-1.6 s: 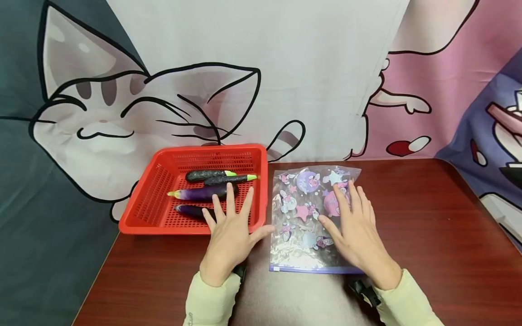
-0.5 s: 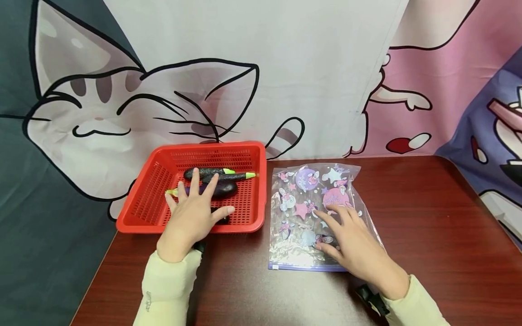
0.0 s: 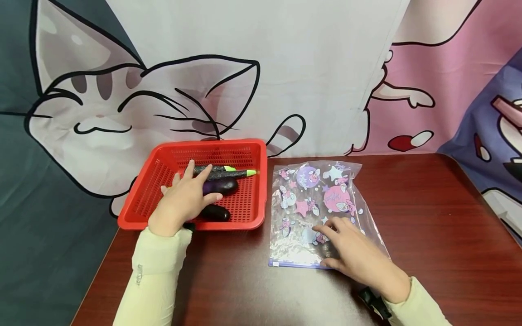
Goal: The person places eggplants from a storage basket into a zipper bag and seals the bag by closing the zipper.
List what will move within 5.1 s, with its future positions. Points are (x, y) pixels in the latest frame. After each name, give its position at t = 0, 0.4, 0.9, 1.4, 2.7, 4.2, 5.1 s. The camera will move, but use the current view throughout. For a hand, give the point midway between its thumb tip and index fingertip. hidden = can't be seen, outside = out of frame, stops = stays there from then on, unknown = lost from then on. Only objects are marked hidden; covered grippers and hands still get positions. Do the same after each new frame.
thick purple eggplant with green stem: (206, 187) (206, 187) (206, 187) (205, 188) (205, 190) (206, 181) (220, 195)
left hand: (214, 181) (208, 175) (204, 178) (200, 183) (192, 194) (192, 187) (205, 199)
right hand: (316, 247) (315, 257) (316, 263) (316, 263) (321, 264) (317, 247) (316, 241)

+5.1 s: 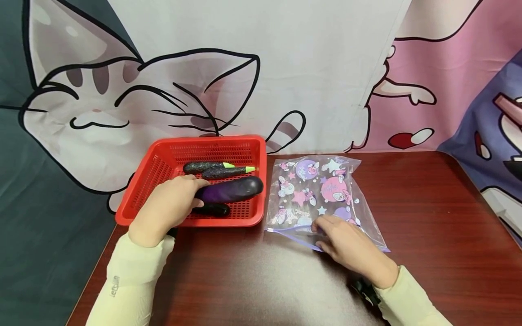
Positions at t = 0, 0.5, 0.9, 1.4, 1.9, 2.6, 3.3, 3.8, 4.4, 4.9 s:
thick purple eggplant with green stem: (219, 192) (234, 207) (243, 215) (256, 226) (263, 234) (271, 236) (282, 238) (288, 238) (296, 235) (303, 231)
left hand: (204, 196) (218, 206) (225, 215) (239, 226) (247, 233) (255, 240) (268, 250) (275, 251) (284, 248) (288, 245)
right hand: (316, 239) (314, 237) (312, 235) (312, 235) (311, 234) (315, 225) (313, 221) stops

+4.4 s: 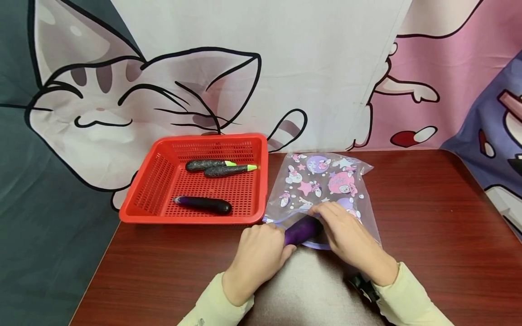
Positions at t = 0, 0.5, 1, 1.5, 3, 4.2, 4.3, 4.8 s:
thick purple eggplant with green stem: (298, 233) (305, 229) (311, 226) (317, 222) (331, 208) (334, 204) stops
left hand: (286, 246) (290, 243) (297, 240) (301, 234) (316, 239) (318, 238) (317, 237) (314, 239)

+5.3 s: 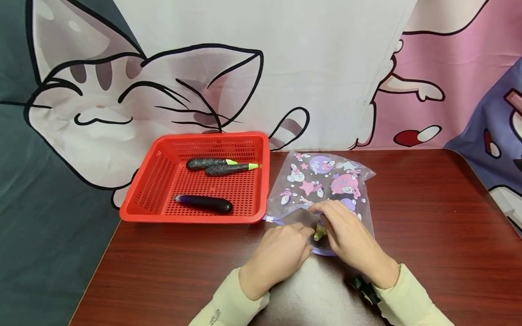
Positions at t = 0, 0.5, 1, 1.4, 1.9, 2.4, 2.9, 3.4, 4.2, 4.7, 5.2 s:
left hand: (308, 245) (293, 230) (270, 210) (251, 195) (229, 180) (219, 176) (197, 180) (191, 188) (186, 199) (184, 200) (184, 203)

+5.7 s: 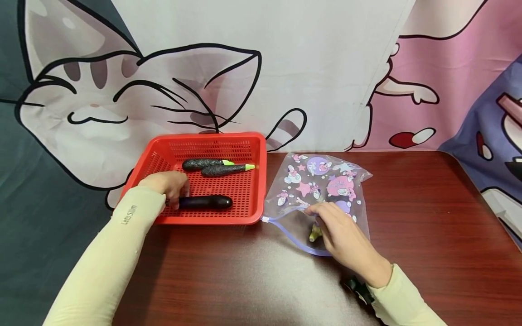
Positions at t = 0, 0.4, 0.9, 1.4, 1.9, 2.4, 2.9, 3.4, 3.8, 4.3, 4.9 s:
slender dark eggplant: (202, 202) (202, 199) (206, 193) (206, 188) (207, 185) (205, 188) (214, 195) (224, 205) (237, 217) (253, 230) (267, 240)
left hand: (180, 204) (180, 202) (182, 197) (183, 194) (183, 196) (182, 199) (192, 206) (200, 217) (210, 227) (223, 241) (238, 255)

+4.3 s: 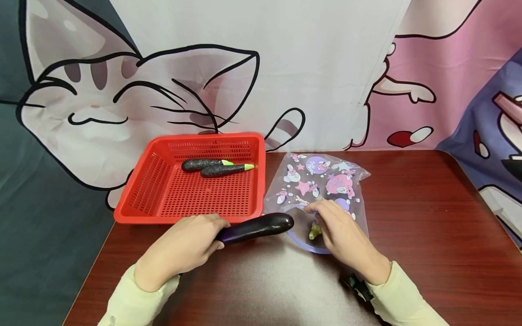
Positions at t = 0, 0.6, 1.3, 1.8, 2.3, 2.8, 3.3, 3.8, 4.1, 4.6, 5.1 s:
slender dark eggplant: (252, 228) (266, 238) (277, 241) (284, 238) (289, 237) (295, 234) (301, 230) (306, 225) (310, 221) (314, 218) (314, 217)
left hand: (223, 239) (238, 254) (248, 263) (255, 261) (265, 260) (276, 256) (280, 255) (290, 253) (300, 248) (307, 243) (311, 243)

